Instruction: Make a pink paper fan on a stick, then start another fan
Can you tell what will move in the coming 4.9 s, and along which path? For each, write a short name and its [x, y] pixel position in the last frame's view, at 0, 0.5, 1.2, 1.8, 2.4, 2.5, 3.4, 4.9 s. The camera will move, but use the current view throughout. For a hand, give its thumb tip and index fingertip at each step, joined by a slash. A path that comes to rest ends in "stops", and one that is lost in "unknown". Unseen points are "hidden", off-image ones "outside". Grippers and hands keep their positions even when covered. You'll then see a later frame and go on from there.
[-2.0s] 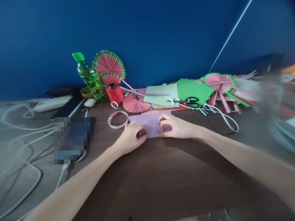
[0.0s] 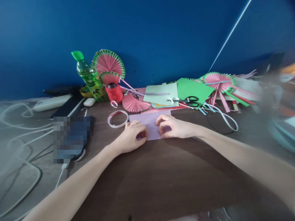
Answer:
left hand: [145, 138]/[145, 138] [146, 135]/[144, 137] [147, 137]/[145, 135] [143, 133]/[144, 133] [144, 130]/[143, 132] [144, 130]/[143, 132] [143, 128]/[141, 130] [142, 125]/[140, 129]
right hand: [161, 138]/[163, 136] [160, 135]/[164, 135] [161, 138]/[163, 135] [160, 131]/[162, 131] [160, 128]/[162, 130] [160, 128]/[163, 129] [159, 125]/[162, 127] [159, 123]/[162, 124]

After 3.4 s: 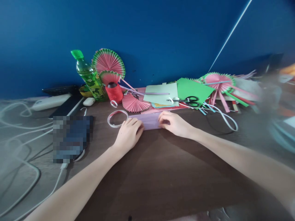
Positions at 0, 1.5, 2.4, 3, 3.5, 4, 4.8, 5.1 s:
left hand: [143, 128]/[141, 130] [142, 125]/[140, 129] [140, 125]/[139, 127] [135, 124]/[138, 126] [138, 122]/[137, 125] [138, 123]/[137, 125] [137, 122]/[137, 125] [135, 122]/[138, 123]
right hand: [159, 125]/[162, 127] [159, 123]/[162, 123] [159, 123]/[163, 122] [159, 120]/[164, 121] [160, 121]/[163, 122] [161, 120]/[164, 121] [161, 120]/[162, 122] [161, 118]/[162, 121]

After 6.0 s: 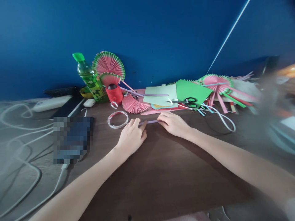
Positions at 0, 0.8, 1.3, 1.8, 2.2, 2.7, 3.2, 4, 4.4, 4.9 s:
purple paper sheet: [152, 122] [152, 121] [151, 120] [151, 119] [150, 115] [153, 115] [164, 114] stops
white tape roll: [118, 120] [118, 120] [118, 120] [118, 120] [116, 120] [129, 116] [144, 119] [142, 120] [147, 124] [144, 121]
left hand: [144, 130]/[146, 122] [142, 126]/[145, 122] [142, 127]/[144, 118] [142, 127]/[144, 118] [133, 122]/[134, 114] [133, 115]/[133, 117] [150, 128]/[151, 115] [150, 129]/[151, 117] [153, 133]/[153, 127] [147, 126]/[152, 128]
right hand: [159, 121]/[158, 124] [160, 118]/[159, 122] [159, 117]/[158, 121] [156, 121]/[156, 120] [160, 115]/[159, 118] [166, 115]/[159, 113] [157, 129]/[149, 114] [159, 128]/[151, 126] [161, 120]/[162, 120] [162, 119]/[163, 119]

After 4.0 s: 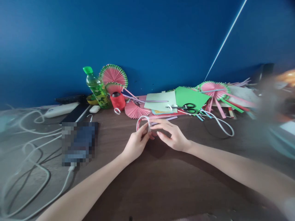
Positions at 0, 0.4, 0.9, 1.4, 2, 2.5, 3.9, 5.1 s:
white tape roll: [143, 125] [148, 129] [146, 126] [145, 126] [142, 126] [142, 125] [116, 124] [118, 126]
left hand: [151, 133]/[152, 123] [154, 137]/[154, 132] [148, 130]/[153, 133] [147, 132]/[150, 133] [144, 129]/[148, 134] [143, 129]/[147, 132] [126, 126]/[126, 123] [133, 125]/[136, 118]
right hand: [159, 133]/[151, 130] [160, 125]/[162, 125] [161, 124]/[163, 124] [159, 124]/[164, 119] [160, 122]/[163, 116] [160, 124]/[162, 117] [149, 116]/[148, 116] [136, 120]/[138, 122]

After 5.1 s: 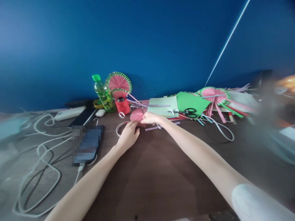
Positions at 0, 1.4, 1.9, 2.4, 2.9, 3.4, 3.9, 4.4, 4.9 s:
pink pleated paper fan without stick: [137, 115] [139, 106] [142, 115] [147, 116] stops
left hand: [138, 129]/[140, 122] [137, 102]/[138, 102] [141, 110]/[145, 106] [146, 113]/[149, 105] [147, 114]/[149, 106] [146, 113]/[148, 108] [145, 111]/[147, 109] [145, 112]/[149, 106] [151, 128]/[149, 101]
right hand: [140, 124]/[142, 125] [150, 110]/[147, 109] [151, 110]/[144, 105] [149, 118]/[141, 96] [147, 121]/[140, 98] [146, 121]/[139, 98] [146, 119]/[137, 100] [147, 118]/[138, 100] [147, 117]/[139, 103]

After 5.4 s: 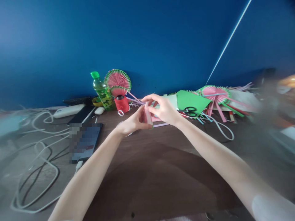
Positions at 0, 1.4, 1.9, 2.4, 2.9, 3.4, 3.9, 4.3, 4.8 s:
left hand: [151, 127]/[152, 104] [154, 124]/[154, 118] [156, 125]/[157, 120] [156, 126]/[158, 119] [154, 125]/[158, 118] [153, 124]/[155, 118] [152, 125]/[155, 120] [152, 126]/[155, 122] [153, 124]/[154, 111]
right hand: [147, 108]/[141, 103] [152, 101]/[150, 98] [153, 102]/[151, 99] [153, 103]/[151, 100] [152, 106]/[153, 104] [151, 107]/[151, 110] [150, 113]/[150, 114] [151, 117]/[150, 117] [149, 120]/[148, 115]

